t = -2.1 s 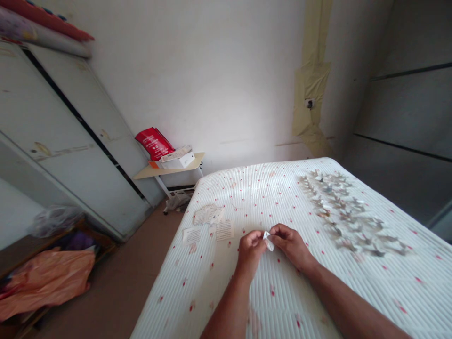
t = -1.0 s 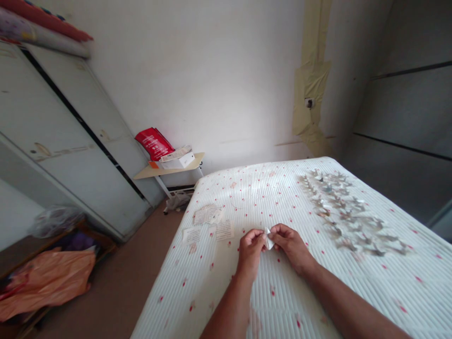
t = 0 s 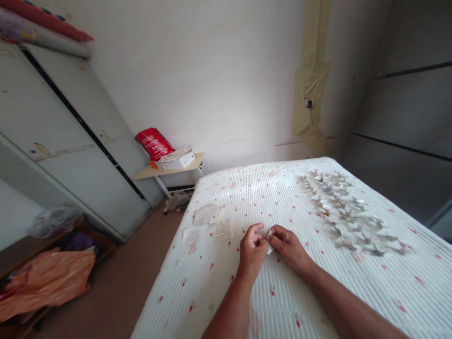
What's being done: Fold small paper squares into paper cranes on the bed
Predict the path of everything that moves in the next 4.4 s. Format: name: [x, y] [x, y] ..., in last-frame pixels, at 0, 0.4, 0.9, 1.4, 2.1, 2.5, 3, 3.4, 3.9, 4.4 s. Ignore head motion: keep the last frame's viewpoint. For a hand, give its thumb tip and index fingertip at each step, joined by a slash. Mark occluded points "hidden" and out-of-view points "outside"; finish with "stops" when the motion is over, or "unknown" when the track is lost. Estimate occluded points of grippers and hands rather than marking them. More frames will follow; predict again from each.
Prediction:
left hand: [268, 241]/[264, 228] [270, 243]/[265, 227] [273, 244]/[267, 225] [271, 243]/[261, 221] [272, 251]/[261, 218] [273, 247]/[262, 222] [272, 247]/[260, 221] [271, 248]/[259, 221] [268, 243]/[256, 220] [265, 244]/[266, 229]

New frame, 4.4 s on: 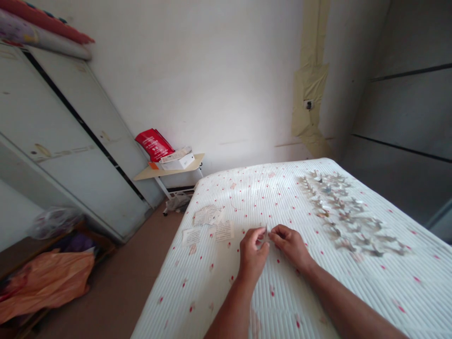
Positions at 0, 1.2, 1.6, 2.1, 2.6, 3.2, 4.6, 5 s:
left hand: [265, 244]/[266, 230] [260, 236]/[258, 227] [266, 243]/[266, 229] [267, 241]/[266, 229] [263, 238]/[261, 227] [263, 239]/[261, 227] [256, 235]/[260, 231] [259, 241]/[265, 234]
right hand: [271, 234]/[273, 240] [269, 236]/[268, 236] [270, 232]/[270, 236] [272, 232]/[269, 232] [272, 238]/[267, 233] [270, 238]/[264, 237] [268, 241]/[265, 231] [270, 237]/[266, 237]

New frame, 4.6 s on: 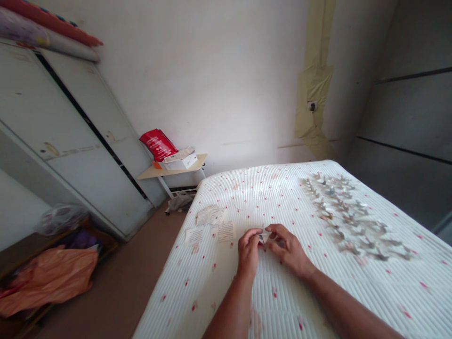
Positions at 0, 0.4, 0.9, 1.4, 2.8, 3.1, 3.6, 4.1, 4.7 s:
left hand: [258, 236]/[262, 232] [261, 242]/[267, 235] [263, 238]/[264, 232] [265, 237]/[267, 235] [267, 243]/[270, 233] [267, 243]/[270, 233] [271, 243]/[272, 232] [264, 233]/[272, 232] [266, 233]/[271, 233]
right hand: [271, 242]/[267, 232] [272, 239]/[269, 238] [271, 235]/[269, 239] [271, 237]/[268, 239] [272, 238]/[271, 240] stops

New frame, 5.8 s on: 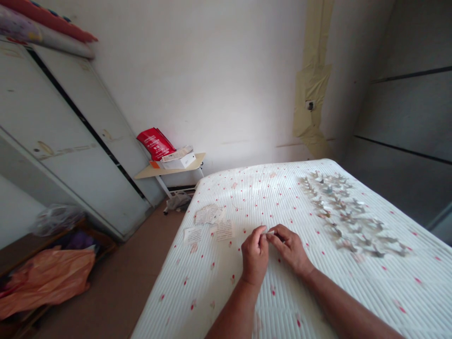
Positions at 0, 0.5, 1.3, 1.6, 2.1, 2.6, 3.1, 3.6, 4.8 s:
small folded white paper: [268, 234] [268, 236] [271, 237] [272, 239] [272, 239] [270, 242] [271, 245] [273, 247] [275, 247]
left hand: [261, 237]/[266, 228] [265, 240]/[262, 223] [268, 242]/[259, 218] [269, 242]/[262, 218] [272, 241]/[261, 219] [272, 242]/[260, 219] [267, 248]/[267, 229] [266, 249]/[273, 250] [268, 250]/[271, 251]
right hand: [270, 234]/[269, 240] [271, 234]/[271, 239] [272, 235]/[272, 231] [276, 236]/[276, 230] [274, 240]/[274, 235] [273, 243]/[269, 232] [277, 244]/[274, 241] [282, 242]/[277, 245] [280, 236]/[277, 238]

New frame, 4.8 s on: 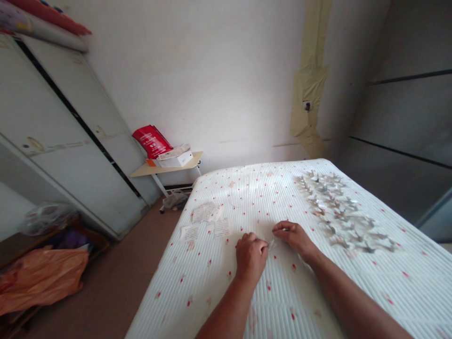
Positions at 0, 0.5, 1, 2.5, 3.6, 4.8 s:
left hand: [264, 248]/[267, 249] [257, 247]/[263, 246] [259, 245]/[260, 244] [258, 248]/[262, 247] [256, 247]/[259, 243] [262, 249]/[263, 245]
right hand: [276, 234]/[273, 235] [278, 243]/[274, 246] [277, 244]/[273, 246] [278, 245]/[273, 244] [278, 240]/[274, 242] [280, 246]/[272, 244]

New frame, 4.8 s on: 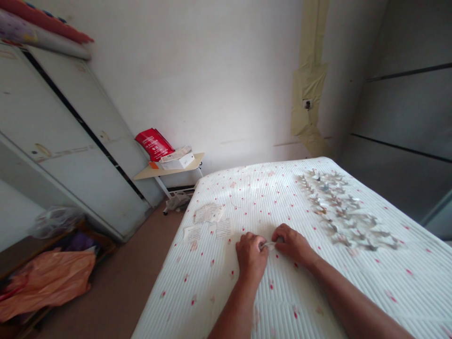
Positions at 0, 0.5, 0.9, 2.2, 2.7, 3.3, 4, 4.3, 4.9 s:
left hand: [265, 248]/[265, 244] [263, 248]/[266, 247] [263, 248]/[265, 246] [260, 244]/[265, 247] [262, 253]/[269, 256] [264, 250]/[269, 253] stops
right hand: [282, 244]/[274, 243] [281, 244]/[274, 244] [281, 245]/[274, 245] [276, 240]/[271, 243] [278, 248]/[275, 254] [277, 248]/[272, 253] [273, 249]/[272, 253] [272, 247]/[272, 253] [275, 245]/[273, 252]

